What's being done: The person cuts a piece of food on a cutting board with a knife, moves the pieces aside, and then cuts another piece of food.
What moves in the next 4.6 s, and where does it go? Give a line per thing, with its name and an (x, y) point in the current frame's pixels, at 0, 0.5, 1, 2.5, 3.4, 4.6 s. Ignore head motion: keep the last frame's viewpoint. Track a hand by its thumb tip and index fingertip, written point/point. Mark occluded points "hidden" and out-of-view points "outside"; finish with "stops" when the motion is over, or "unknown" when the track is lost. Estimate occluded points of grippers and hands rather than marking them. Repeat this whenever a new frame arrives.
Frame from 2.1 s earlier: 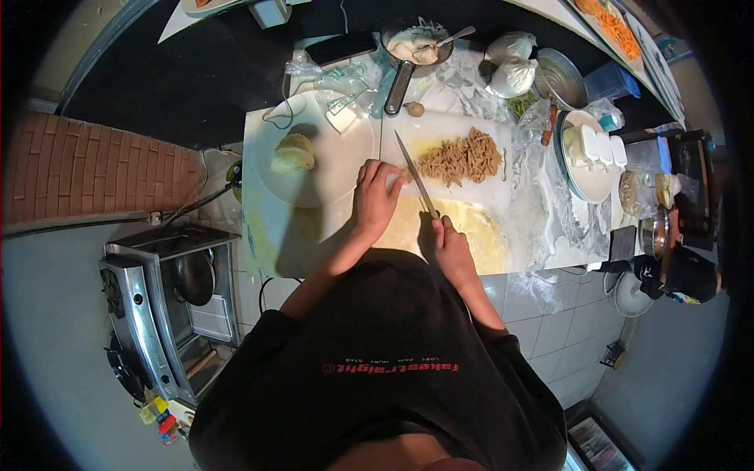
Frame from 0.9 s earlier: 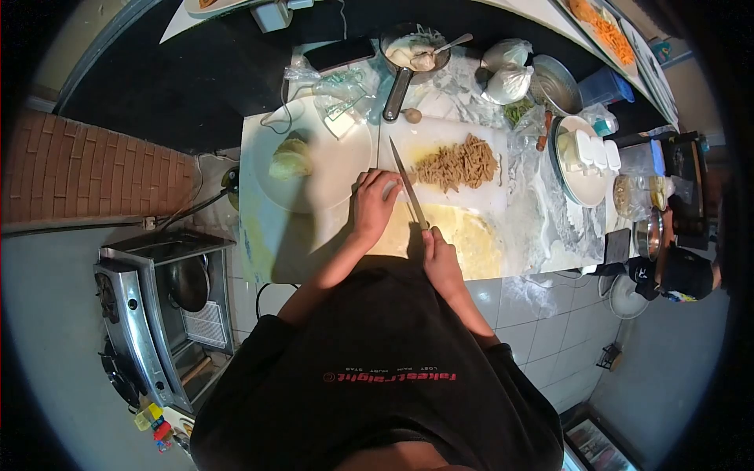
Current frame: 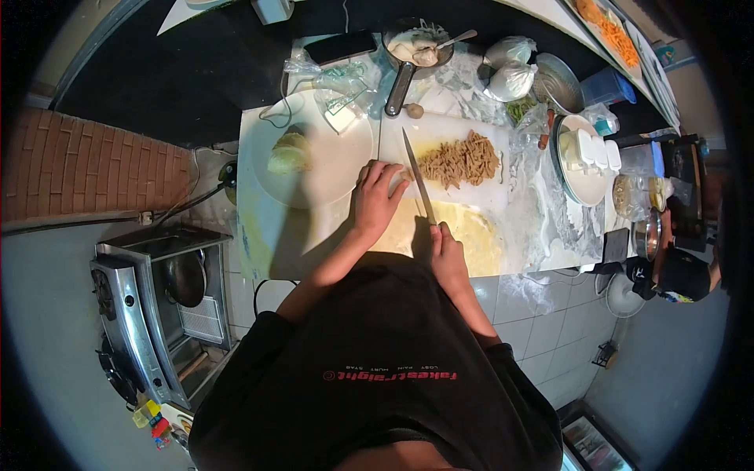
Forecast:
kitchen knife: (423, 191) (417, 196) (416, 196) (429, 200) (442, 195) (428, 198)
brown meatball piece: (403, 177) (399, 177) (398, 178) (409, 177) (419, 168) (406, 171)
right hand: (432, 228)/(435, 232) (428, 231)/(430, 231) (427, 230)/(429, 232) (442, 226)/(436, 246) (455, 222)/(448, 246) (442, 230)/(441, 239)

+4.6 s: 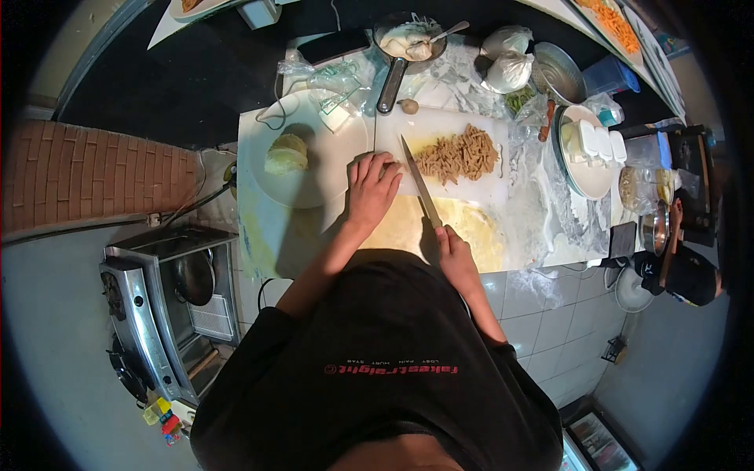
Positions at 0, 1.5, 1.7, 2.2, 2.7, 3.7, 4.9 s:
left hand: (399, 178)/(398, 168) (396, 177)/(393, 160) (398, 173)/(397, 156) (392, 172)/(390, 157) (390, 164)/(396, 154) (399, 186)/(399, 174) (402, 195)/(401, 176)

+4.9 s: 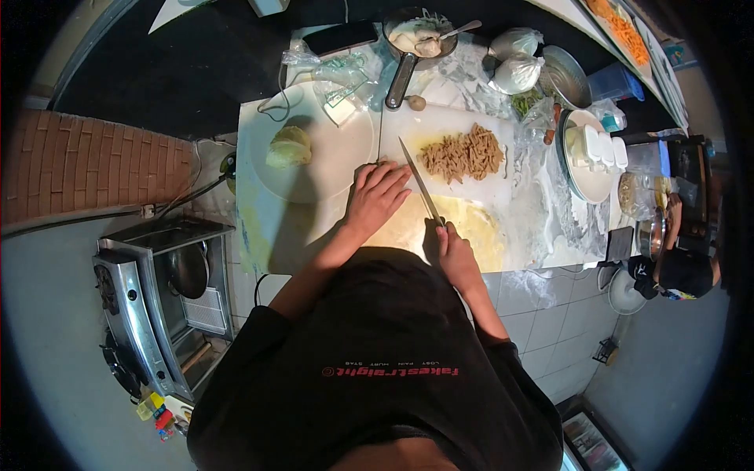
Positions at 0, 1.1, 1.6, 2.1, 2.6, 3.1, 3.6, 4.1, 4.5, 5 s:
brown meatball piece: (404, 171) (385, 161) (387, 161) (387, 161) (387, 162) (386, 163) (385, 165) (391, 170) (395, 173) (400, 177)
left hand: (407, 193)/(407, 173) (408, 193)/(407, 173) (407, 193)/(408, 174) (409, 195)/(409, 173) (409, 194)/(408, 173) (413, 179)/(412, 171) (388, 187)/(386, 176) (403, 185)/(405, 178) (408, 182)/(406, 174) (406, 180)/(404, 172)

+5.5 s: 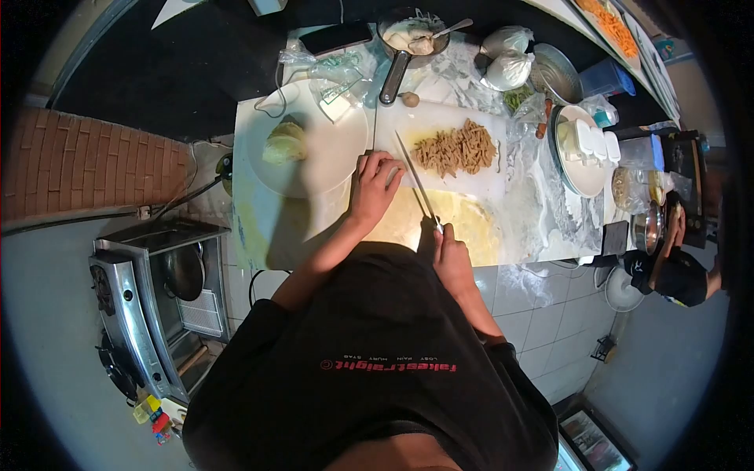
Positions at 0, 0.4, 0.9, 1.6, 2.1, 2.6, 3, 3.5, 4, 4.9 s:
left hand: (399, 173)/(399, 164) (400, 174)/(398, 166) (399, 174)/(397, 169) (399, 172)/(396, 168) (399, 173)/(396, 170) (399, 172)/(397, 170) (400, 173)/(397, 170) (400, 173)/(397, 169) (399, 173)/(398, 170) (385, 163)/(387, 151)
right hand: (436, 232)/(443, 236) (434, 232)/(441, 235) (429, 225)/(440, 227) (432, 224)/(440, 227) (430, 223)/(439, 224) (439, 220)/(452, 222) (441, 218)/(441, 226) (432, 225)/(438, 231) (430, 223)/(438, 224) (436, 224)/(441, 229)

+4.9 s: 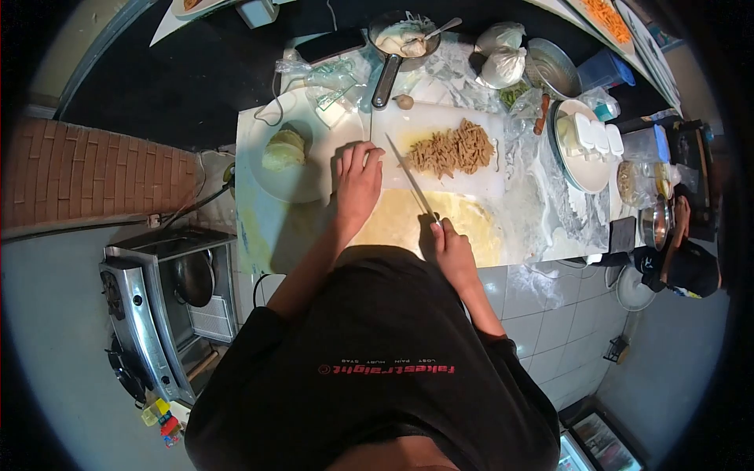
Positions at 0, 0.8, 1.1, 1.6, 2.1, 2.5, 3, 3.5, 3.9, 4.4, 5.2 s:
kitchen knife: (418, 190) (411, 186) (411, 186) (408, 185) (408, 185) (408, 184) (408, 185) (416, 185) (418, 183) (435, 184) (425, 183)
left hand: (380, 166)/(381, 154) (385, 169)/(383, 161) (388, 169)/(384, 163) (390, 169)/(385, 166) (389, 169)/(386, 163) (390, 170)/(388, 164) (390, 169)/(388, 166) (390, 168)/(388, 164) (388, 164)/(390, 160) (390, 174)/(389, 156) (394, 183)/(400, 165)
right hand: (434, 226)/(440, 231) (426, 222)/(431, 226) (423, 223)/(430, 227) (421, 223)/(429, 229) (423, 222)/(430, 229) (422, 222)/(430, 228) (419, 220)/(431, 223) (431, 215)/(433, 220) (433, 219)/(438, 227) (448, 221)/(448, 227) (445, 219)/(451, 224)

